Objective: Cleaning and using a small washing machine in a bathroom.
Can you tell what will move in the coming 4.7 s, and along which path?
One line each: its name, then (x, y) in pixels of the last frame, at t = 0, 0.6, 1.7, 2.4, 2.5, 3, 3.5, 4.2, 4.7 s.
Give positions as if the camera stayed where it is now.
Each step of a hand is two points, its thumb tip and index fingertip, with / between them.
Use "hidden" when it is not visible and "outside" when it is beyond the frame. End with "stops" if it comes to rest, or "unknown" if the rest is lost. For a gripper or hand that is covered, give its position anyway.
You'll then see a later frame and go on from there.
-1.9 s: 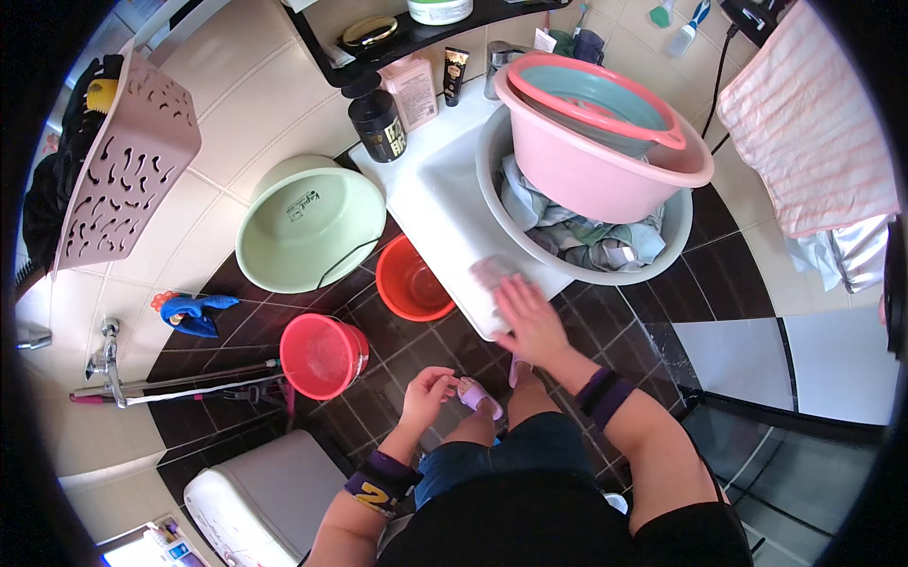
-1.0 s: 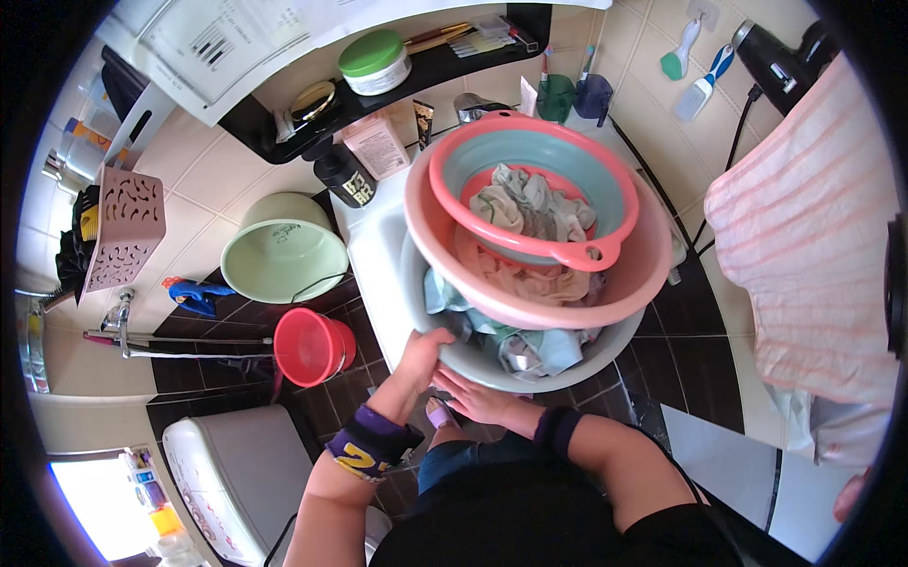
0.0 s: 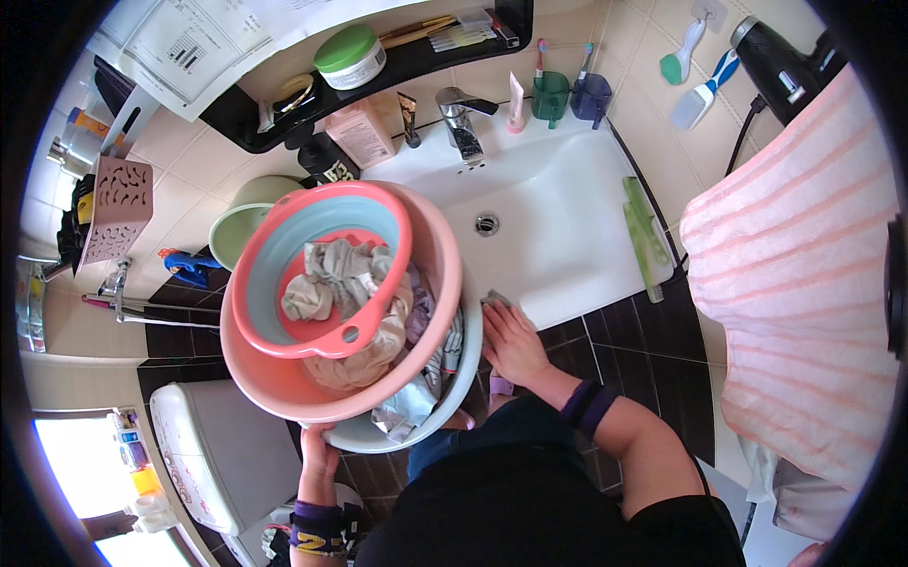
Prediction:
small pinkish-gray cleaning cloth: (495, 302) (530, 301) (551, 281) (546, 289) (545, 291) (430, 353) (334, 401) (249, 444) (194, 404)
stack of plastic basins with laundry: (350, 312) (383, 270) (395, 239) (392, 245) (390, 234) stops
left hand: (327, 420)/(327, 402) (346, 376)/(343, 358) (358, 340)/(360, 332) (380, 374)/(383, 371) (377, 374)/(377, 371) (368, 393)/(360, 378) (333, 407)/(320, 390) (232, 446)/(237, 442) (192, 401)/(190, 396)
right hand: (486, 343)/(484, 310) (530, 315)/(531, 286) (539, 300)/(546, 276) (502, 333)/(498, 316) (549, 307)/(544, 288) (437, 380)/(427, 363) (325, 378)/(320, 367) (251, 431)/(254, 431) (133, 338)/(132, 332)

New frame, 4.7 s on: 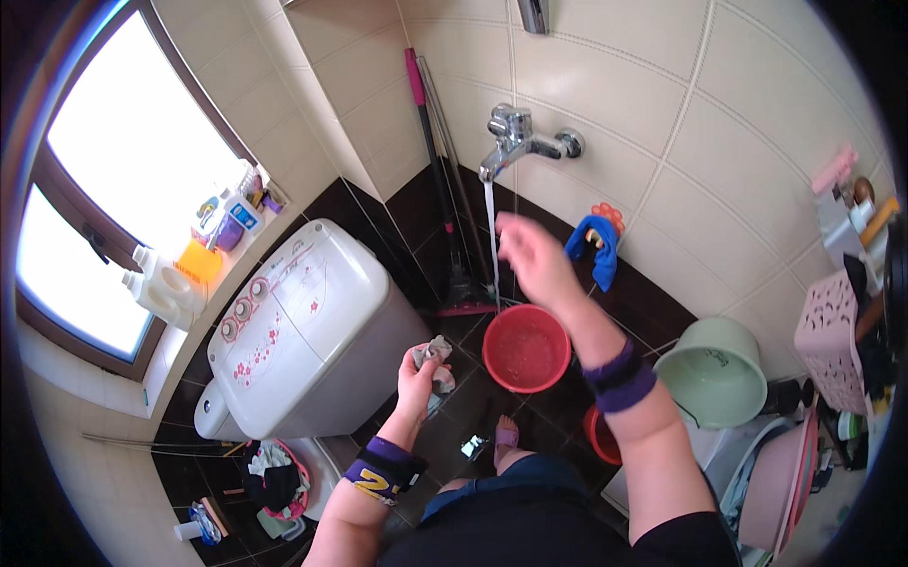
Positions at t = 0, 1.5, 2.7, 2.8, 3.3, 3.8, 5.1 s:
small pinkish-gray cleaning cloth: (437, 363) (540, 140) (533, 136) (536, 137) (432, 345) (279, 345) (277, 343)
left hand: (436, 355)/(432, 342) (444, 235)/(456, 220) (460, 258)/(469, 253) (442, 278)/(448, 273) (334, 346)/(332, 339) (264, 317)/(258, 308) (353, 359)/(345, 322)
right hand: (504, 236)/(501, 220) (503, 255)/(504, 248) (551, 157)/(548, 127) (559, 169)/(556, 138) (428, 335)/(422, 327) (289, 355)/(287, 333) (389, 320)/(405, 305)

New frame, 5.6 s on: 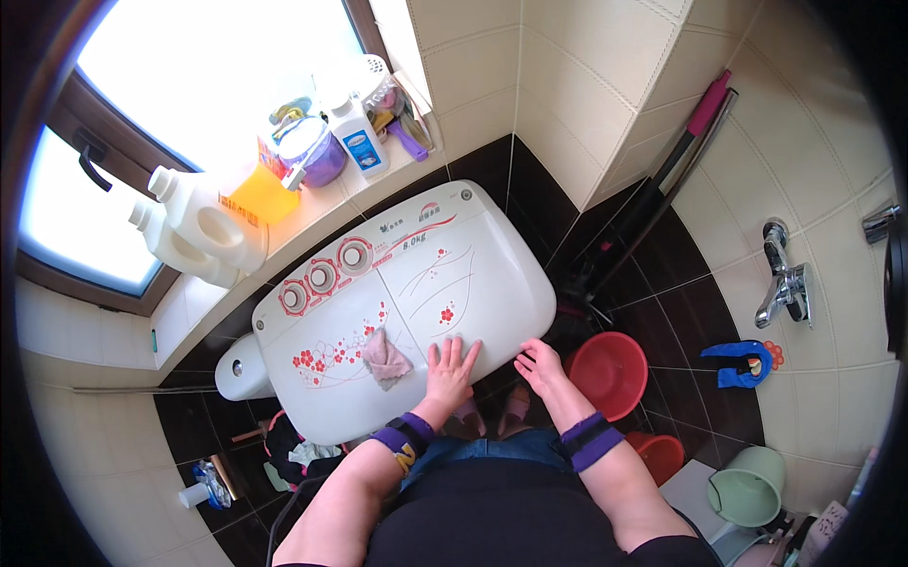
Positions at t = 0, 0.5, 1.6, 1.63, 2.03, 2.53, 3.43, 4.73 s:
white washing machine lid: (474, 295) (470, 281) (404, 183) stops
translucent perforated inner lid: hidden hidden (467, 288) (465, 289) (470, 271) (449, 231) (436, 227) (436, 227)
left hand: (468, 387)/(477, 339) (435, 366)/(456, 318) (487, 340)/(487, 315) (486, 341)/(486, 316) (473, 302)/(469, 278) (421, 227)/(423, 208) (483, 383)/(489, 371) (568, 363)/(561, 358)
right hand: (524, 339)/(522, 338) (527, 339)/(523, 336) (515, 344)/(517, 342) (514, 344)/(518, 342) (518, 343)/(516, 342) (518, 340)/(516, 340) (521, 343)/(516, 334) (597, 420)/(596, 423)

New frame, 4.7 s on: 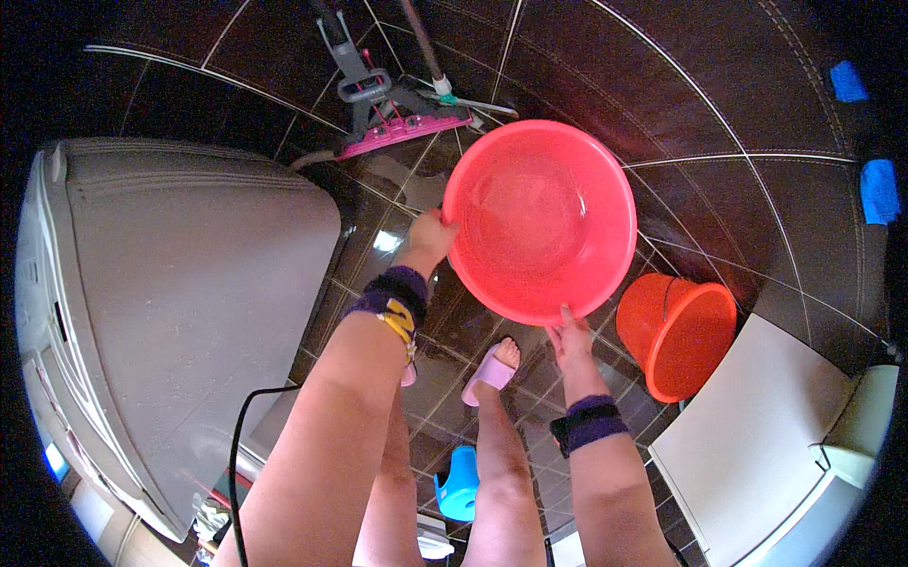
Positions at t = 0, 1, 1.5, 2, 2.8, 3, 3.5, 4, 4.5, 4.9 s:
pinkish-red bucket: (539, 223) (400, 501) hidden hidden hidden hidden hidden hidden hidden hidden
left hand: (460, 219)/(448, 214) (340, 492)/(341, 478) outside/(226, 550) (136, 506)/(149, 489) (120, 474)/(132, 468) (113, 466)/(124, 467) (105, 444)/(116, 458) (111, 437)/(114, 455) (98, 428)/(94, 441) (92, 429)/(93, 439)
right hand: (567, 301)/(568, 302) (560, 511)/(570, 496) unknown

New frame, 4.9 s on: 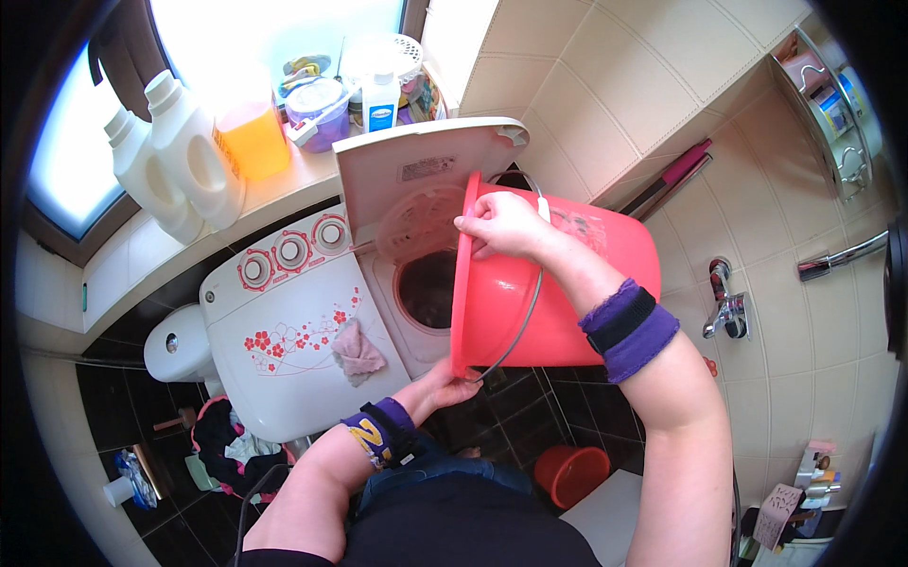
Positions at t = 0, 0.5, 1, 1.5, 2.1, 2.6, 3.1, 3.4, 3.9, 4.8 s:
pinkish-red bucket: (550, 281) (582, 302) (559, 379) (485, 408) (457, 403) (469, 398) stops
white washing machine lid: (426, 170) (426, 170) (426, 170) (426, 170) (426, 170) (426, 170) (417, 167) (455, 258) (444, 289) (444, 289)
left hand: (471, 352)/(470, 355) (488, 359)/(493, 362) (500, 381)/(496, 377) (445, 407)/(434, 394) (417, 417)/(410, 408) (455, 402)/(454, 379) (363, 155)/(352, 125) (425, 326)/(421, 305) (364, 332)/(357, 315) (291, 262)/(292, 235)
right hand: (455, 217)/(471, 229) (548, 258)/(555, 265) (603, 421)/(606, 421) (504, 453)/(507, 449) (476, 442)/(482, 439) (492, 408)/(496, 404) (487, 312)/(485, 303) (489, 313)/(482, 302) (459, 349)/(467, 362) (422, 358)/(440, 355)

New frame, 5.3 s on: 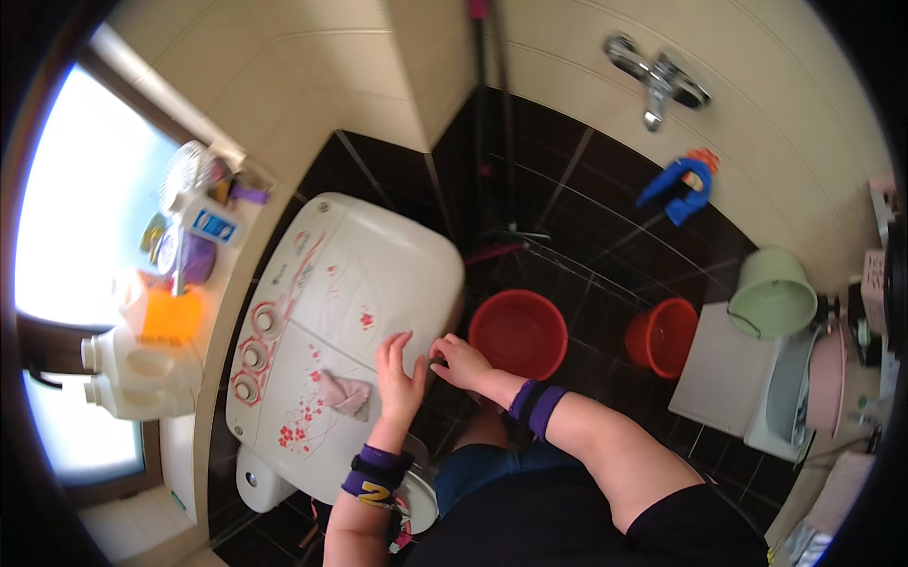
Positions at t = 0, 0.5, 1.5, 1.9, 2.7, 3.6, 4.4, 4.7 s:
pinkish-red bucket: (516, 336) (516, 336) (504, 339) (525, 337) hidden hidden (585, 292) (636, 300)
orange bucket: (663, 337) (663, 337) (644, 353) (621, 372) (578, 342) (522, 335) (585, 336) (638, 343)
left hand: (421, 355)/(409, 330) (509, 400)/(499, 388) (512, 384)/(515, 391) (571, 373)/(563, 377) (518, 403)/(510, 414) (478, 377)/(472, 383) (539, 364)/(525, 357) (595, 370)/(588, 353)
right hand: (437, 362)/(440, 351) (587, 380)/(589, 380) (629, 384)/(627, 384) (610, 422)/(611, 422) (599, 395)/(601, 386) (542, 364)/(555, 360) (587, 387)/(591, 380) (629, 386)/(631, 384)

